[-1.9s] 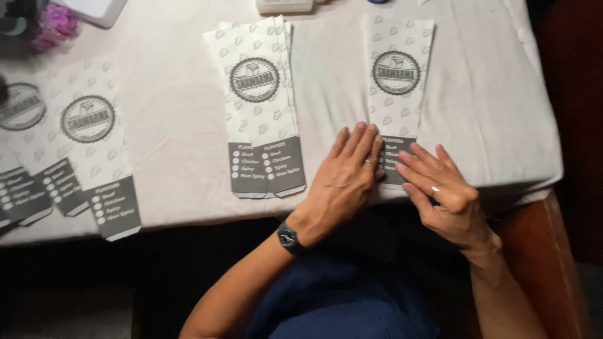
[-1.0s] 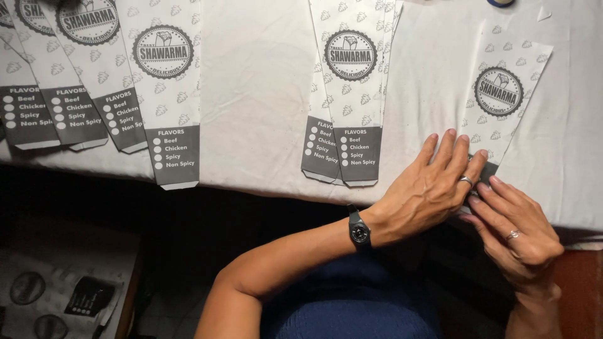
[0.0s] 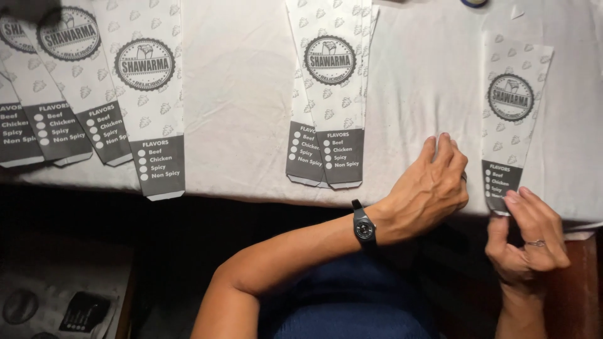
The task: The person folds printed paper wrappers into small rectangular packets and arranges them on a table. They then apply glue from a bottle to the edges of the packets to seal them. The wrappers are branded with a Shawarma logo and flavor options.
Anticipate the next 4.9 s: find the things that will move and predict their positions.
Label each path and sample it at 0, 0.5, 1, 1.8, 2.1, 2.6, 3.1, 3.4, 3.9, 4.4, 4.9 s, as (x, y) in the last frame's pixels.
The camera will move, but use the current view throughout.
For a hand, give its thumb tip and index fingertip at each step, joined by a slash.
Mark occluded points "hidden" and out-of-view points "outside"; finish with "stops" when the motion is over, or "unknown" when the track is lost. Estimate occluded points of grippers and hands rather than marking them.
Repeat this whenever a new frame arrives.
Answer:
shawarma paper wrapper: (508, 124) (510, 127) (527, 126) (516, 124) (512, 123) (513, 121) (580, 126) (598, 130) outside stops
shawarma paper wrapper: (334, 90) (334, 90) (334, 90) (334, 90) (334, 90) (334, 90) (335, 87) (428, 102) (464, 110) stops
left hand: (457, 176)/(452, 164) (457, 163)/(460, 163) (501, 211)/(507, 206) (508, 209)/(499, 209) (487, 216)/(495, 211) (503, 209)/(508, 203) (350, 174)/(386, 127) (442, 180)/(471, 150) (459, 210)/(454, 195) (454, 204)/(449, 200) (435, 200)/(449, 193)
right hand: (513, 209)/(508, 198) (492, 210)/(500, 197) (514, 218)/(527, 208) (523, 206)/(529, 210) (528, 208)/(535, 202) (524, 197)/(518, 186) (589, 201)/(591, 186) (589, 207)/(589, 193) (457, 207)/(469, 195) (462, 203)/(467, 203) (463, 198)/(474, 195)

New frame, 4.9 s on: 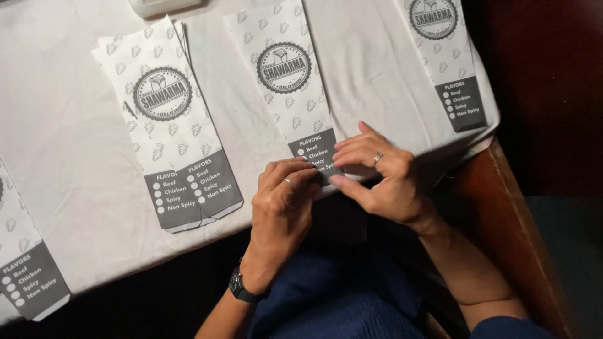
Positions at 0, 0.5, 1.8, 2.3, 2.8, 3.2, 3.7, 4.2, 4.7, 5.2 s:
shawarma paper wrapper: (294, 94) (321, 87) (416, 54) stops
shawarma paper wrapper: (177, 121) (177, 121) (241, 112) (256, 106) (253, 106) (262, 101) (368, 64) stops
shawarma paper wrapper: hidden hidden (167, 124) (167, 124) (167, 124) (167, 124) (167, 124) (167, 124) (243, 111) (248, 109)
left hand: (314, 185)/(318, 174) (335, 181)/(343, 146) (266, 198)/(265, 147) (296, 204)/(285, 190) (286, 193)/(282, 188) (288, 196)/(298, 167) (387, 156)/(403, 126) (320, 165)/(322, 139) (268, 189)/(261, 166) (276, 207)/(270, 201)
right hand: (330, 174)/(337, 167) (450, 125)/(447, 112) (353, 166)/(346, 158) (296, 199)/(294, 191) (297, 189)/(302, 188) (370, 155)/(358, 153) (439, 132)/(442, 120) (450, 136)/(453, 123) (293, 205)/(286, 192) (289, 204)/(286, 192)

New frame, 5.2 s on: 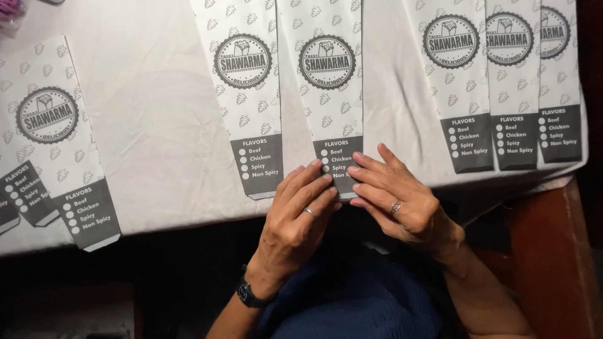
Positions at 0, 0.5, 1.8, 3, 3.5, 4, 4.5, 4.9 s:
shawarma paper wrapper: (331, 94) (330, 95) (419, 76) (414, 81) stops
shawarma paper wrapper: (248, 92) (248, 92) (248, 92) (291, 99) (294, 98) (346, 88) (360, 84) (369, 88)
shawarma paper wrapper: (60, 146) (60, 146) (60, 146) (60, 146) (60, 146) (60, 146) (60, 146) (44, 150)
left hand: (339, 200)/(335, 192) (335, 187)/(333, 186) (425, 172)/(441, 151) (305, 205)/(303, 197) (293, 194)/(302, 186) (355, 189)/(366, 167) (372, 185)/(384, 161) (104, 224)/(89, 171)
right hand: (351, 200)/(354, 187) (356, 189)/(360, 189) (465, 161)/(471, 143) (318, 206)/(317, 195) (328, 190)/(325, 192) (418, 169)/(423, 157) (418, 169)/(419, 157) (420, 173)/(423, 165)

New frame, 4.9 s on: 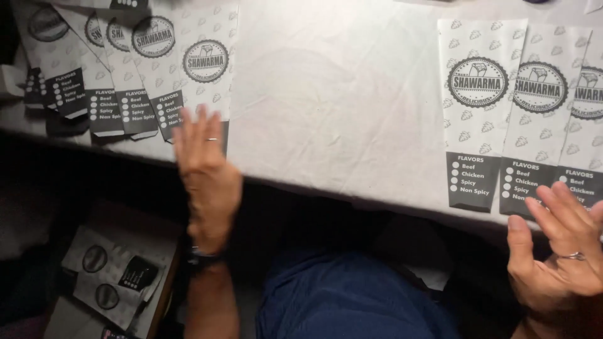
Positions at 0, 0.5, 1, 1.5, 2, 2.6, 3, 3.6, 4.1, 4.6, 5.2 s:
shawarma paper wrapper: (202, 87) (422, 103) (442, 102) (438, 106) (433, 107) (440, 109) stops
shawarma paper wrapper: (160, 66) (160, 66) (160, 66) (160, 66) (160, 66) (248, 72) (396, 95) (399, 93) (395, 98) stops
left hand: (217, 160)/(226, 114) (399, 178)/(414, 147) (418, 209)/(418, 191) (419, 202)/(420, 197) (394, 193)/(413, 185) (307, 167)/(267, 127) (414, 211)/(391, 159) (372, 195)/(376, 177) (371, 190)/(368, 187) (353, 185)/(386, 171) (366, 187)/(392, 172)
right hand: (522, 211)/(529, 204) (463, 200)/(466, 190) (431, 213)/(440, 197) (430, 208)/(438, 200) (437, 194)/(437, 197) (438, 201)/(431, 194) (439, 204)/(432, 190) (384, 201)/(389, 182) (387, 191)/(392, 192) (431, 189)/(430, 183) (426, 199)/(429, 188)

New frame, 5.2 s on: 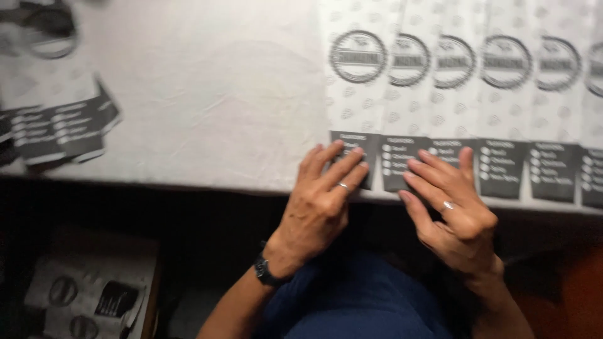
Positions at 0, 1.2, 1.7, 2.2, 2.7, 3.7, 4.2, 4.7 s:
shawarma paper wrapper: (357, 89) (345, 97) stops
shawarma paper wrapper: (60, 66) (298, 80) (296, 82) (290, 88) (289, 90) (275, 104) stops
shawarma paper wrapper: hidden (35, 63) (35, 63) (35, 63) (35, 63) (243, 82) (237, 85) (236, 93)
left hand: (341, 185)/(365, 166) (353, 185)/(320, 138) (300, 190)/(299, 170) (297, 192)/(294, 179) (285, 175)/(292, 174) (300, 190)/(273, 146) (255, 186)/(254, 164) (247, 186)/(244, 178)
right hand: (402, 190)/(404, 179) (369, 194)/(371, 170) (307, 197)/(307, 177) (308, 193)/(311, 185) (314, 179)/(313, 184) (313, 193)/(301, 177) (267, 195)/(261, 174) (260, 189)/(259, 185)

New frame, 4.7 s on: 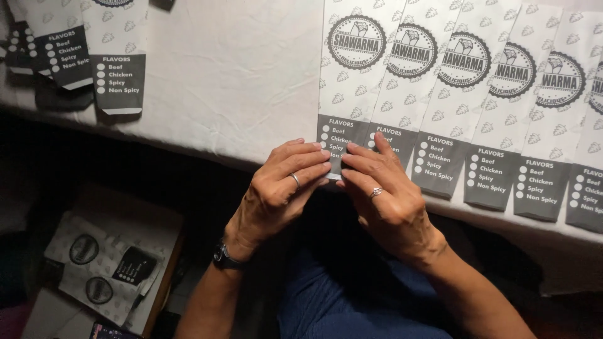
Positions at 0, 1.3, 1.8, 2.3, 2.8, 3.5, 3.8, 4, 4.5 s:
shawarma paper wrapper: (118, 30) (90, 35) (283, 75) (295, 72) (284, 74) (289, 68) (292, 64) (298, 62) (298, 61)
left hand: (327, 175)/(329, 166) (176, 91)/(137, 61) (337, 173)/(297, 117) (297, 171)/(286, 141) (276, 165)/(277, 155) (278, 147)/(274, 141) (269, 146)/(278, 135) (274, 149)/(289, 135) (262, 142)/(276, 126)
right hand: (344, 180)/(345, 175) (343, 176)/(342, 175) (348, 180)/(337, 168) (348, 178)/(337, 162) (290, 168)/(290, 169) (297, 152)/(292, 157) (339, 144)/(336, 127) (340, 169)/(338, 153) (330, 168)/(330, 157)

